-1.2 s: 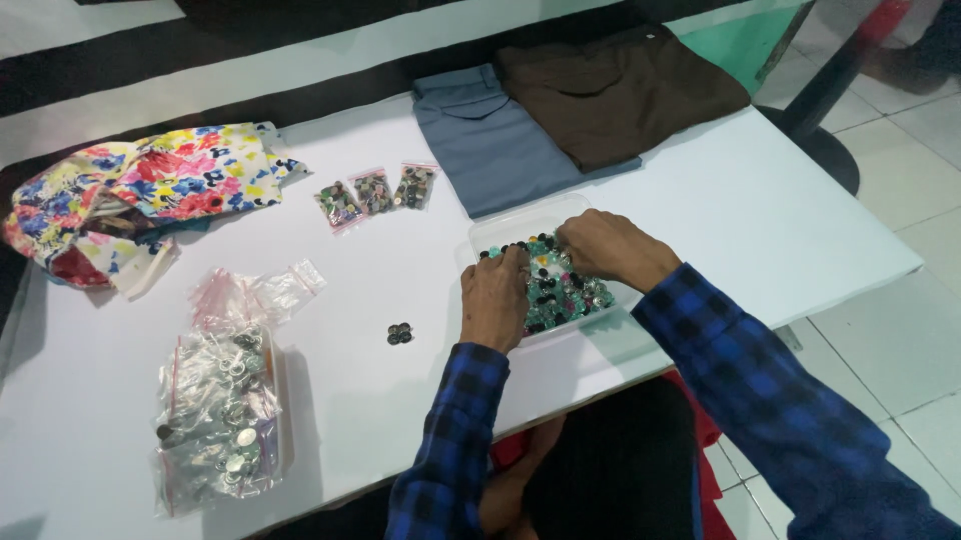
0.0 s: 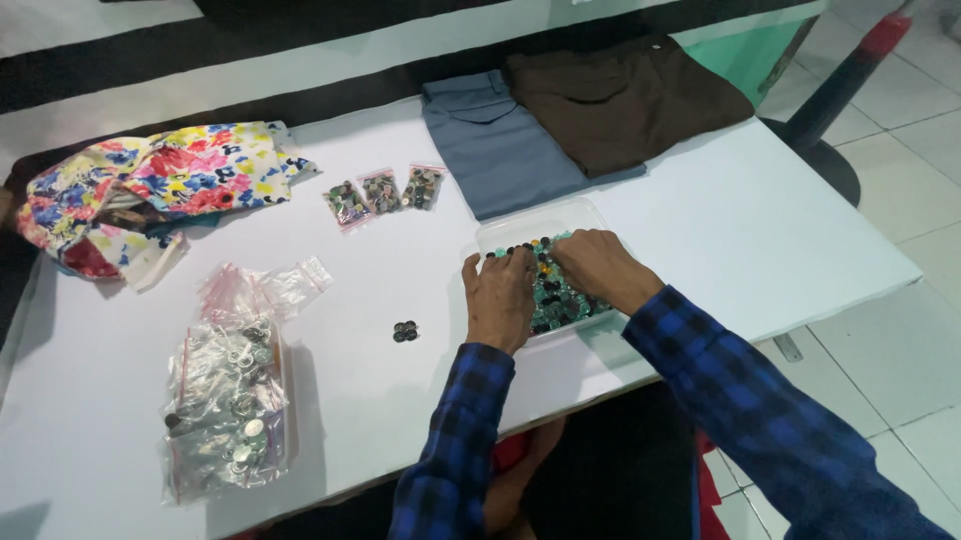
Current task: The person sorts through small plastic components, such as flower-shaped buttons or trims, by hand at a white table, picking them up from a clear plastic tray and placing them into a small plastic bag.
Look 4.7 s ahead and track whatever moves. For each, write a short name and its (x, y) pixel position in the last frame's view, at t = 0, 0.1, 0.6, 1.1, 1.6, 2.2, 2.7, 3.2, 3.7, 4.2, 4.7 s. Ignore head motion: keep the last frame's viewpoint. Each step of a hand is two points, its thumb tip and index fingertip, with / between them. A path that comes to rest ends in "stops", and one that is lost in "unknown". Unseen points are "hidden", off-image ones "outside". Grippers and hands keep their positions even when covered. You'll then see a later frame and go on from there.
small dark round button: hidden hidden hidden hidden (467, 275) (403, 345) stops
small dark round button: hidden hidden hidden (543, 254) (468, 276) (409, 345) stops
left hand: (528, 273)/(530, 271) (528, 274)/(529, 270) (528, 268)/(529, 265) (526, 265)/(528, 261) (461, 285)/(455, 279) (393, 357)/(391, 354) (390, 352)/(381, 346) (390, 352)/(383, 343) (391, 361)/(377, 347) (474, 332)/(468, 326) (524, 292)/(534, 282)
right hand: (570, 267)/(569, 262) (572, 267)/(566, 260) (564, 253)/(551, 245) (551, 259)/(538, 245) (470, 279)/(461, 268) (414, 346)/(410, 339) (412, 347)/(414, 338) (414, 348)/(417, 324) (421, 353)/(423, 327) (533, 273)/(528, 263) (556, 259)/(561, 257)

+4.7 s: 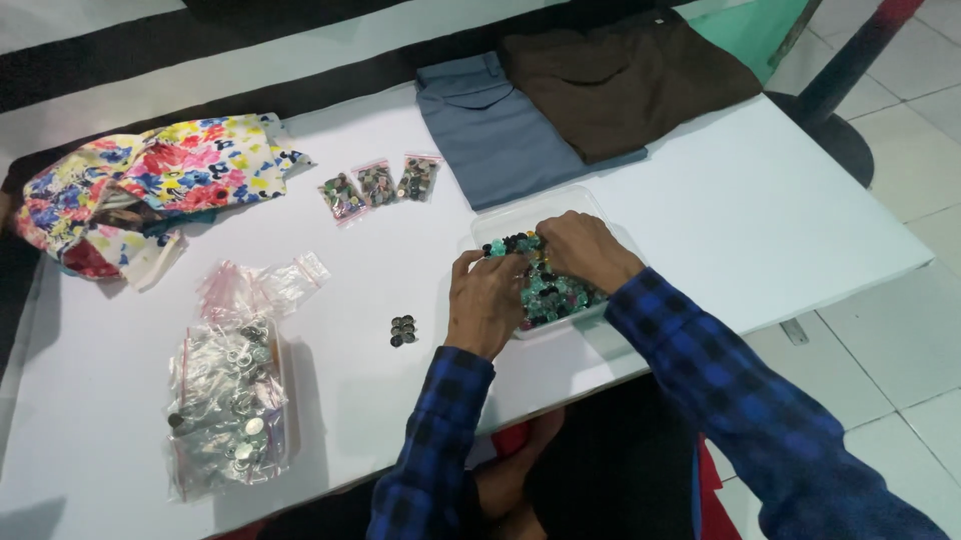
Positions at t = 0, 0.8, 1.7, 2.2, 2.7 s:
left hand: (516, 282)/(526, 271) (512, 280)/(525, 274) (512, 270)/(529, 254) stops
right hand: (549, 247)/(554, 245) (573, 273)/(554, 290) (556, 274)/(552, 267) (550, 253)/(536, 247) (573, 248)/(560, 249)

